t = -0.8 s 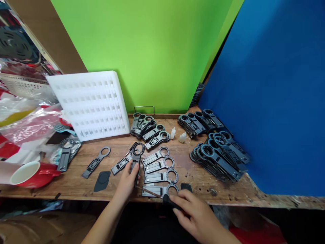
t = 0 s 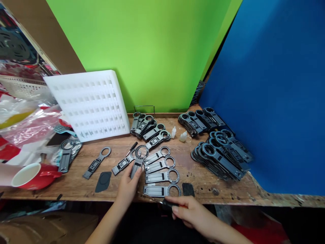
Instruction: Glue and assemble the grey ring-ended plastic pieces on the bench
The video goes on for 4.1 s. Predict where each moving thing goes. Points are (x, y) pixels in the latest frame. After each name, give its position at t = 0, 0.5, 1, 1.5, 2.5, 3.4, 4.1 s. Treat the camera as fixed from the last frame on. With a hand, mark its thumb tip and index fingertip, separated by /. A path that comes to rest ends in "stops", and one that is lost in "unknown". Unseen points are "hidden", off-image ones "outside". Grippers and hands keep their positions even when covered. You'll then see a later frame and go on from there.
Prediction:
grey ring-ended plastic piece: (138, 164) (128, 164) (127, 169) (124, 173) stops
grey ring-ended plastic piece: (97, 163) (97, 163) (97, 163) (97, 161) (149, 173) (136, 160) (137, 163)
black and orange screwdriver: (164, 203) (182, 190) (197, 175) (200, 173) (205, 178) (186, 192) (174, 211)
left hand: (141, 168)/(138, 161) (130, 173)/(125, 166) (127, 175)/(129, 164) (103, 162)/(99, 156) (148, 168)/(151, 164) (134, 155)/(139, 154) (142, 168)/(136, 159)
right hand: (171, 208)/(163, 197) (185, 197)/(178, 184) (198, 181)/(197, 171) (202, 181)/(199, 172) (153, 178)/(152, 173) (191, 196)/(185, 187) (180, 202)/(179, 219)

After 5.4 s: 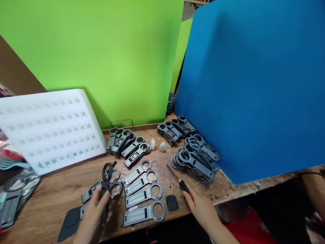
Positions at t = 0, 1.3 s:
right hand: (185, 193)/(181, 183) (153, 203)/(149, 198)

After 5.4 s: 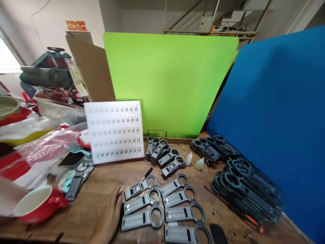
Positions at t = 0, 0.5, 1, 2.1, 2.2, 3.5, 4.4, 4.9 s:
small white glue bottle: (189, 159) (189, 159) (189, 159) (189, 159) (189, 159) (181, 179) (156, 186) (155, 185)
left hand: (119, 197)/(120, 188) (110, 194)/(114, 181) (133, 191)/(134, 177) (145, 218)/(149, 194) (145, 218)/(149, 194) (145, 223)/(148, 192) (142, 204)/(145, 194) (143, 204)/(145, 194)

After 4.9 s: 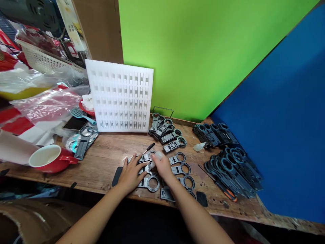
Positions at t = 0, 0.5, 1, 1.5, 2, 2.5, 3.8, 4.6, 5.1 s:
small white glue bottle: (157, 158) (155, 158) (157, 155) (161, 153) (166, 155) (168, 162) (159, 150) (158, 146) (162, 145)
right hand: (153, 155)/(153, 160) (152, 154)/(153, 159) (154, 150)/(154, 155) (158, 148)/(158, 153) (163, 151)/(163, 155) (165, 158)/(165, 162) (156, 147)/(156, 149) (157, 142)/(157, 144) (159, 141)/(159, 143)

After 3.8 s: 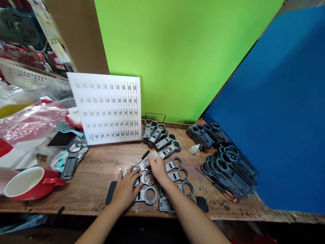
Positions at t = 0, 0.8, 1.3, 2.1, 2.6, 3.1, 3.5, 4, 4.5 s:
small white glue bottle: (153, 157) (153, 153) (156, 152) (161, 157) (167, 162) (156, 182) (153, 183) (156, 178) (161, 176)
left hand: (141, 182)/(143, 175) (141, 183)/(142, 176) (141, 183)/(142, 176) (141, 182)/(143, 176) (141, 184)/(143, 175) (139, 199)/(143, 189) stops
right hand: (150, 155)/(150, 158) (150, 150)/(151, 152) (153, 149)/(154, 150) (157, 154)/(158, 157) (167, 155)/(165, 161) (153, 178)/(154, 183) (149, 181)/(149, 183) (152, 174)/(152, 177) (157, 173)/(157, 174)

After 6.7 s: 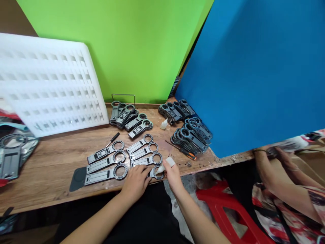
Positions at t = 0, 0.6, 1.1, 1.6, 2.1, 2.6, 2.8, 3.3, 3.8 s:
small white glue bottle: (168, 163) (164, 161) (167, 157) (173, 158) (176, 163) (178, 164) (176, 159) (165, 151) (162, 147)
right hand: (163, 159)/(163, 164) (160, 158)/(160, 164) (163, 153)/(163, 159) (169, 154)/(169, 159) (171, 160)/(171, 165) (176, 159)/(176, 165) (176, 152)/(175, 158) (162, 148)/(162, 153) (159, 145)/(159, 148)

